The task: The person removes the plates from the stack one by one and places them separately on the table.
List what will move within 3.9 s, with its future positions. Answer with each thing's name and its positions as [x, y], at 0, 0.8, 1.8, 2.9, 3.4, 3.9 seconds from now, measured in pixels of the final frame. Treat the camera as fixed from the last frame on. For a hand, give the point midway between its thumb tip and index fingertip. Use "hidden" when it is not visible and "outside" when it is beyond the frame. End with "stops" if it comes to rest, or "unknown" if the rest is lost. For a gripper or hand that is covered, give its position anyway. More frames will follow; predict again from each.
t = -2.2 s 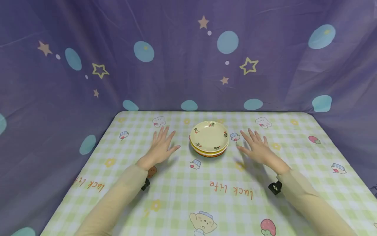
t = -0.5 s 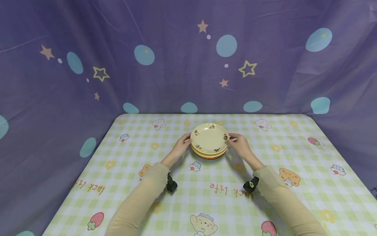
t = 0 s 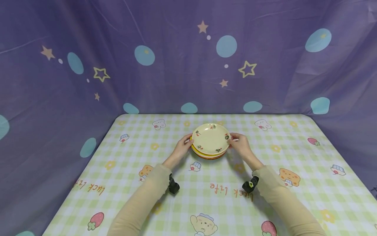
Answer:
cream floral plate: [211, 139] [217, 139] [239, 135] [254, 142] [253, 145] [252, 146]
right hand: [225, 138] [230, 135] [254, 132] [267, 138] [266, 140] [264, 141]

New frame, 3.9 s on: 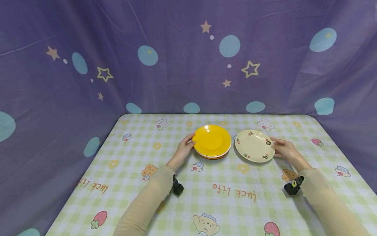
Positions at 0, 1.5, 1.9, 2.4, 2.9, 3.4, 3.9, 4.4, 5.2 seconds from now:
right hand: [267, 141] [271, 143] [272, 144] [272, 140] [261, 135] [246, 134] [235, 136] [226, 137] [224, 138]

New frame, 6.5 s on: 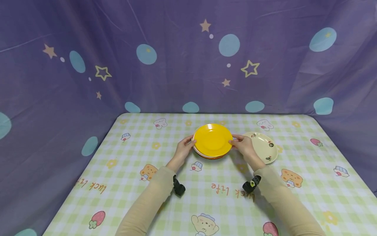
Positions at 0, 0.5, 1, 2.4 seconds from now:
yellow plate: [213, 140] [214, 140] [217, 141] [245, 140]
right hand: [226, 138] [227, 138] [231, 138] [259, 136]

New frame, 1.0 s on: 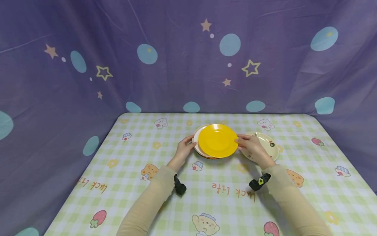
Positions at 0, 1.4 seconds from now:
yellow plate: [218, 141] [246, 139]
right hand: [232, 137] [260, 136]

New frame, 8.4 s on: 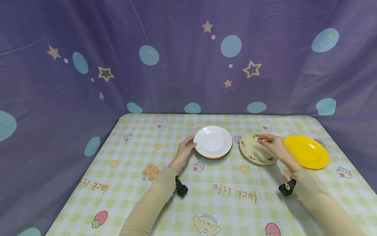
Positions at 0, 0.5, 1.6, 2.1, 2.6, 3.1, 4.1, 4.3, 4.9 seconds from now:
white plate: [213, 142] [213, 142] [213, 142] [214, 142] [215, 142] [220, 144] [243, 160] [248, 164] [256, 171]
right hand: [253, 137] [239, 137] [227, 138] [226, 138] [229, 139] [235, 139] [255, 150] [258, 152] [265, 157]

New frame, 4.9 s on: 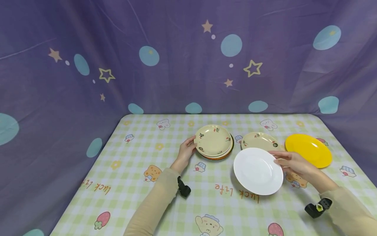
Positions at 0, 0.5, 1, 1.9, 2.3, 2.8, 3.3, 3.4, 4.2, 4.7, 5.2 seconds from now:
white plate: [258, 171] [263, 177] [269, 183] [275, 190] stops
right hand: [267, 157] [269, 161] [275, 166] [281, 172] [280, 172] [281, 173] [280, 174] [280, 174] [277, 164] [261, 155] [244, 148]

